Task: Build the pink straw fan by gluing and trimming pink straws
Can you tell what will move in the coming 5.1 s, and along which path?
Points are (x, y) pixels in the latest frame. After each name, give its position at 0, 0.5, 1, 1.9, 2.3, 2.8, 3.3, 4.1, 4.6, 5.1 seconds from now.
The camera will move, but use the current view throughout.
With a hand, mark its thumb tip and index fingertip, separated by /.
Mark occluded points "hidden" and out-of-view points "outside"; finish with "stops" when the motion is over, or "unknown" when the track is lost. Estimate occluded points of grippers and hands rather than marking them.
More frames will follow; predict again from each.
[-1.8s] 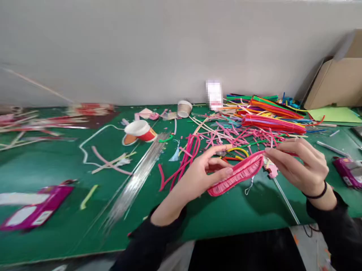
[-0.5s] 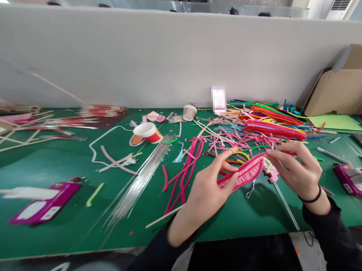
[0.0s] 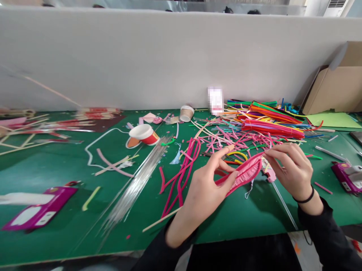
pink fan with wooden handle: (241, 174) (241, 176) (242, 176) (243, 177) (242, 176) (242, 177) (243, 176) (245, 175) stops
left hand: (234, 171)/(232, 146) (234, 170)/(232, 149) (238, 170)/(238, 147) (241, 168)/(238, 147) (240, 169)/(238, 147) (239, 170)/(236, 147) (241, 170)/(239, 150) (245, 169)/(246, 142) (248, 169)/(250, 146) (247, 171)/(249, 147)
right hand: (267, 156)/(263, 154) (266, 167)/(261, 161) (266, 167)/(260, 162) (267, 174)/(258, 164) (268, 171)/(262, 161) (272, 179)/(264, 170) (270, 174)/(262, 163) (268, 171)/(261, 161) (272, 170)/(267, 163) (269, 173)/(262, 165)

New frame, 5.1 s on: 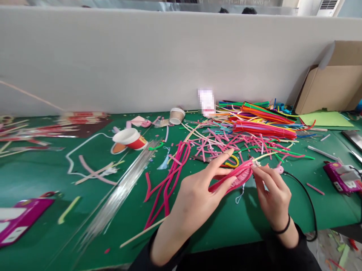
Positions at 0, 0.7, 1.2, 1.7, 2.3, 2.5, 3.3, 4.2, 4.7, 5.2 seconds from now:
pink fan with wooden handle: (233, 179) (227, 183) (226, 183) (228, 181) (234, 177) (236, 177) (238, 180) (234, 183) stops
left hand: (233, 177)/(233, 151) (221, 191)/(223, 151) (216, 185)/(214, 164) (218, 180)/(216, 165) (230, 173)/(229, 156) (233, 170)/(232, 157) (237, 177)/(240, 164) (229, 178)/(233, 170) (230, 178)/(234, 169) (233, 165)/(233, 150)
right hand: (258, 177)/(250, 168) (258, 174)/(250, 167) (259, 174)/(251, 168) (260, 175)/(252, 169) (260, 178)/(252, 170) (262, 179)/(255, 170) (262, 180)/(254, 171) (259, 179)/(254, 173) (258, 179)/(250, 170) (260, 175)/(258, 169)

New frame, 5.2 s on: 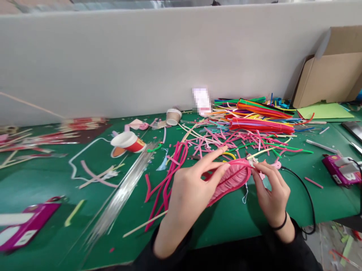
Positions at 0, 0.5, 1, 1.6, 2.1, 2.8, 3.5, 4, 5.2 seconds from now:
pink fan with wooden handle: (227, 179) (213, 179) (221, 188) (217, 194) (218, 193) (217, 193) (218, 193) (217, 193) (162, 135)
left hand: (226, 163)/(226, 147) (211, 149)/(209, 138) (203, 153)/(216, 146) (214, 171)/(217, 147) (214, 171)/(218, 148) (213, 170)/(214, 147) (213, 171)/(217, 150) (212, 169)/(213, 150) (150, 135)/(84, 85)
right hand: (255, 172)/(252, 165) (255, 170)/(257, 160) (250, 170)/(250, 163) (227, 148)/(222, 148) (230, 150)/(228, 150) (229, 153)/(223, 154) (233, 153)/(225, 155) (234, 156)/(224, 155) (206, 113)/(192, 101)

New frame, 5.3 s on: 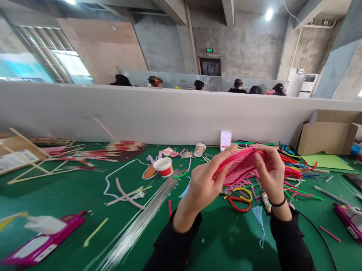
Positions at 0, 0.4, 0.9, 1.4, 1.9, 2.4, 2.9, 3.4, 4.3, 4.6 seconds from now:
left hand: (226, 164)/(235, 147) (238, 170)/(240, 156) (234, 165)/(242, 158) (235, 165)/(243, 159) (237, 164)/(239, 154) (229, 161)/(237, 150) (228, 161)/(235, 147) (233, 165)/(242, 154) (235, 167)/(244, 155) (231, 164)/(241, 151)
right hand: (256, 155)/(254, 149) (255, 155)/(253, 152) (246, 162)/(244, 156) (246, 161)/(246, 158) (251, 152)/(252, 152) (253, 155)/(249, 154) (250, 157)/(248, 151) (245, 160)/(241, 161) (240, 165)/(240, 166) (240, 168)/(242, 157)

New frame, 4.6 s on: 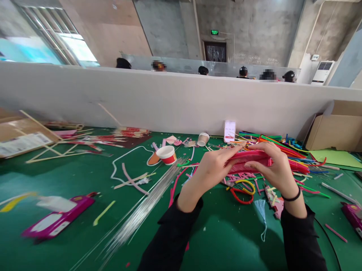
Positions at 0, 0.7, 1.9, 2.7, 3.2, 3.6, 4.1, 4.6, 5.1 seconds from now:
pink fan with wooden handle: (244, 161) (243, 153) (243, 160) (248, 160) (253, 150) (256, 137) (220, 130) (230, 149) (232, 153)
left hand: (235, 157)/(247, 144) (226, 150)/(234, 136) (226, 153)/(234, 132) (231, 154)/(242, 135) (216, 141)/(215, 129) (249, 168)/(238, 175) (209, 134)/(205, 132) (216, 143)/(216, 141) (218, 148)/(218, 145)
right hand: (244, 162)/(247, 150) (265, 149)/(263, 148) (267, 144)/(263, 146) (266, 148)/(262, 148) (282, 136)/(277, 139) (290, 140)/(283, 141) (269, 140)/(266, 138) (267, 142)/(257, 140) (264, 146)/(260, 146)

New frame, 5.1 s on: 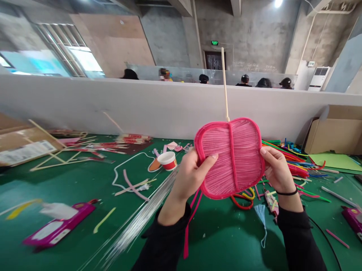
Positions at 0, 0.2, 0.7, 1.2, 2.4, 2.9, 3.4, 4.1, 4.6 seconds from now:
pink fan with wooden handle: (231, 158) (232, 159) (232, 160) (231, 154) (235, 159) (234, 163) (234, 162) (233, 165) (233, 169)
left hand: (217, 153)/(217, 150) (218, 154)/(219, 152) (218, 151)/(218, 149) (220, 148)/(219, 150) (226, 147)/(223, 146) (227, 147)/(223, 146) (226, 146)/(225, 146) (228, 146)/(226, 145) (231, 153)/(231, 154)
right hand: (261, 150)/(258, 151) (261, 150)/(259, 153) (259, 150)/(256, 152) (256, 147)/(253, 147) (259, 149)/(255, 151) (258, 153)/(257, 158) (257, 147)/(250, 150) (254, 149)/(247, 151) (263, 143)/(255, 142)

